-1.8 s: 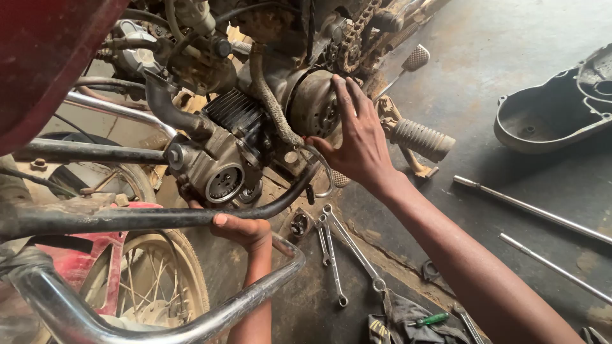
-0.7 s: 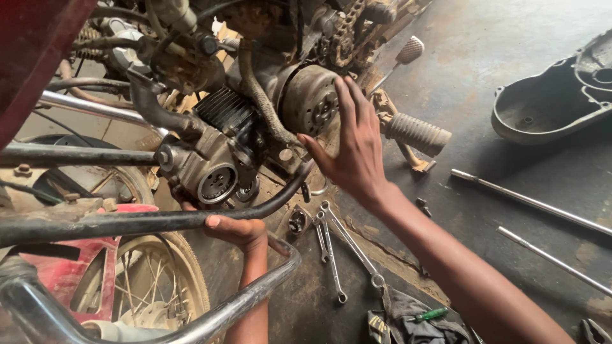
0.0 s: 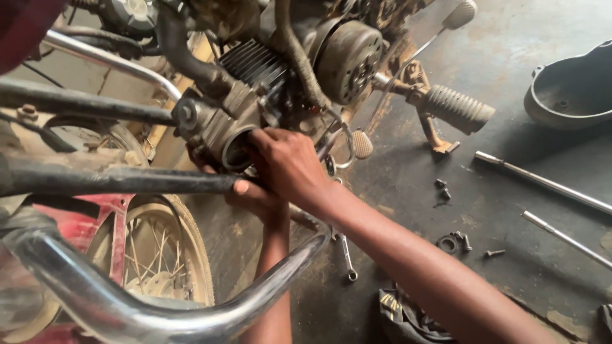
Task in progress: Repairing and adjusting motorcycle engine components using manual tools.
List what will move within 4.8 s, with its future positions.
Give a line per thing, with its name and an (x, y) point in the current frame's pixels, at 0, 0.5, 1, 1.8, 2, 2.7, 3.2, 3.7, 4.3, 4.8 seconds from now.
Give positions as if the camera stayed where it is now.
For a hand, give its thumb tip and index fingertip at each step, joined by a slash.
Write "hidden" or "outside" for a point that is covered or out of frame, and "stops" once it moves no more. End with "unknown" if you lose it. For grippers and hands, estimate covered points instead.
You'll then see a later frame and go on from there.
small sprocket bolt: (457, 235) (457, 235) (457, 235) (457, 235) (450, 242) (438, 281) (255, 169) hidden hidden hidden
left hand: (241, 190)/(206, 160) (237, 190)/(192, 165) (261, 169)/(241, 157) (450, 247)/(452, 234) (454, 246)/(457, 236) (430, 284)/(430, 282) (267, 192)/(236, 189) (231, 207)/(247, 177) (267, 198)/(241, 190) (284, 194)/(239, 188)
right hand: (255, 160)/(258, 146) (248, 162)/(254, 149) (419, 252)/(411, 219) (493, 241)/(505, 215) (499, 227)/(514, 203) (453, 297)/(446, 288) (264, 183)/(258, 167) (215, 183)/(209, 172) (214, 187)/(203, 175) (218, 188)/(213, 176)

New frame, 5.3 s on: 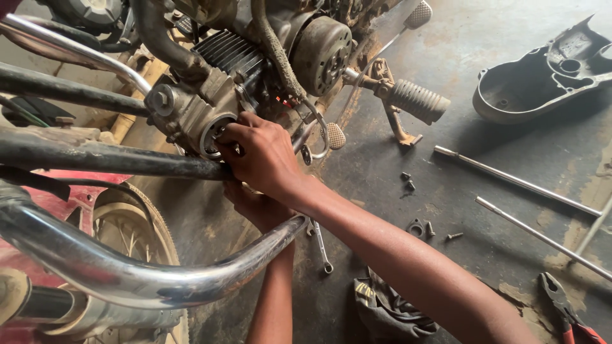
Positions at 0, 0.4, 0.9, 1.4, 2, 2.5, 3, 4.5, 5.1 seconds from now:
small sprocket bolt: (216, 140) (216, 137) (218, 132) (225, 125) (229, 126) (228, 132) (229, 129) (224, 129) (224, 131)
left hand: (238, 180)/(238, 161) (258, 169)/(235, 158) (273, 166)/(231, 160) (273, 165)/(237, 160) (279, 161)/(241, 153) (273, 160)/(242, 155) (282, 162)/(242, 156) (257, 162)/(240, 155) (244, 166)/(237, 157)
right hand: (221, 150)/(219, 140) (218, 137)/(224, 134) (220, 133)/(225, 144) (225, 125)/(230, 145) (229, 125)/(230, 146) (230, 132)/(237, 134) (232, 128)/(236, 137) (227, 131)/(234, 130) (228, 133)/(232, 133)

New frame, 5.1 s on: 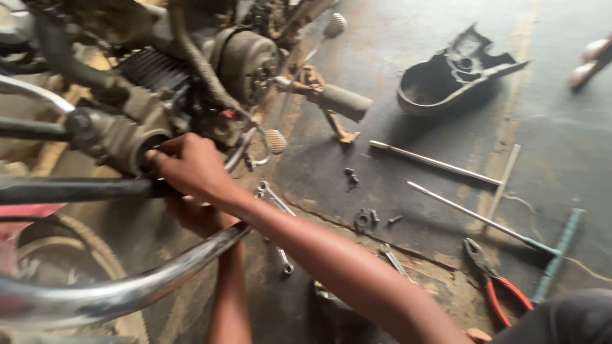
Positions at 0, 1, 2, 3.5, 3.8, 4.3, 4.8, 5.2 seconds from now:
green-handled T socket wrench: (492, 224) (492, 224) (384, 228) (242, 222) (239, 220) (241, 217) (253, 218) (256, 222)
left hand: (183, 186)/(175, 177) (200, 182)/(188, 183) (189, 202)/(162, 209) (236, 225)/(259, 203) (241, 225)/(261, 201) (262, 223)/(272, 212) (258, 225)/(265, 215) (253, 230)/(260, 216)
right hand: (151, 155)/(158, 154) (270, 204)/(258, 180) (402, 249)/(395, 240) (318, 271)/(300, 235) (310, 269)/(303, 223) (359, 218)/(363, 189) (377, 229)/(372, 193) (350, 253)/(339, 266)

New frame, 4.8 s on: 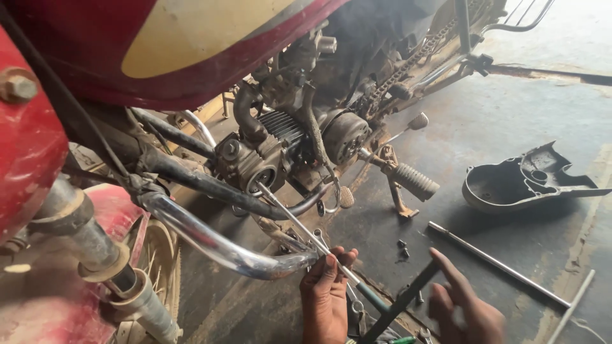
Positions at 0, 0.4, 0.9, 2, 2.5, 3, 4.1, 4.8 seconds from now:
left hand: (330, 260)/(336, 253) (327, 262)/(333, 253) (352, 270)/(356, 258) (349, 274)/(357, 263) (348, 266)/(353, 264) (334, 261)/(341, 259) (337, 270)/(343, 260) (322, 267)/(330, 262)
right hand: (429, 297)/(430, 261) (397, 314)/(381, 324) (402, 305)/(410, 298) (406, 303)/(412, 268) unknown

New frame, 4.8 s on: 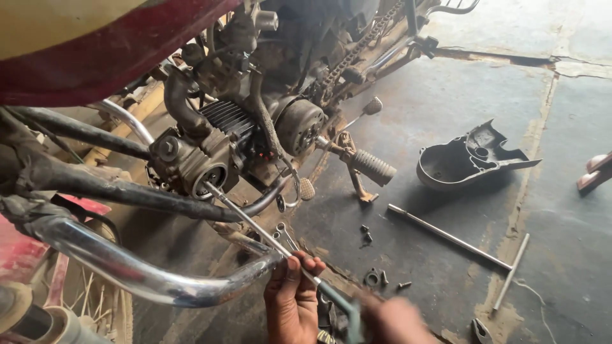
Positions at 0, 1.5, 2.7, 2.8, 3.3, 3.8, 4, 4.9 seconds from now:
left hand: (290, 261)/(298, 255) (280, 260)/(291, 253) (281, 258)/(285, 245) (280, 262)/(285, 248) (289, 264)/(292, 241) (291, 261)/(295, 239) (294, 260)/(297, 237) (315, 261)/(316, 247)

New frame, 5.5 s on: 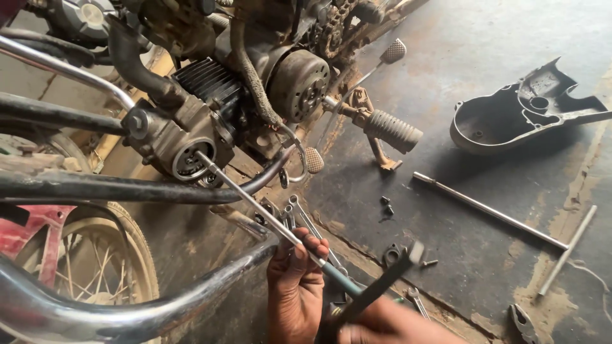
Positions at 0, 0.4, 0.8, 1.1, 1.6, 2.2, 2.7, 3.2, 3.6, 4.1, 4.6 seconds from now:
green-handled T socket wrench: (293, 239) (291, 236) (291, 232) (286, 232) (290, 234) (288, 235) (289, 234) (285, 241) (285, 239) (283, 239) (275, 249)
left hand: (300, 249)/(301, 232) (294, 244)/(301, 230) (290, 245)/(293, 227) (294, 245)/(293, 228) (300, 249)/(296, 226) (298, 249)/(294, 224) (297, 246)/(291, 222) (296, 254)/(300, 228) (292, 251)/(299, 231) (279, 251)/(286, 230) (271, 253)/(282, 228)
right hand: (373, 302)/(358, 275) (398, 261)/(393, 227) (365, 326)/(366, 339) (378, 289)/(367, 266) (389, 269)/(398, 232) (378, 271)/(409, 220) (384, 249)/(390, 219) (389, 286)/(394, 252) (366, 343)/(347, 325) (350, 316)/(339, 297) (352, 299)/(341, 275)

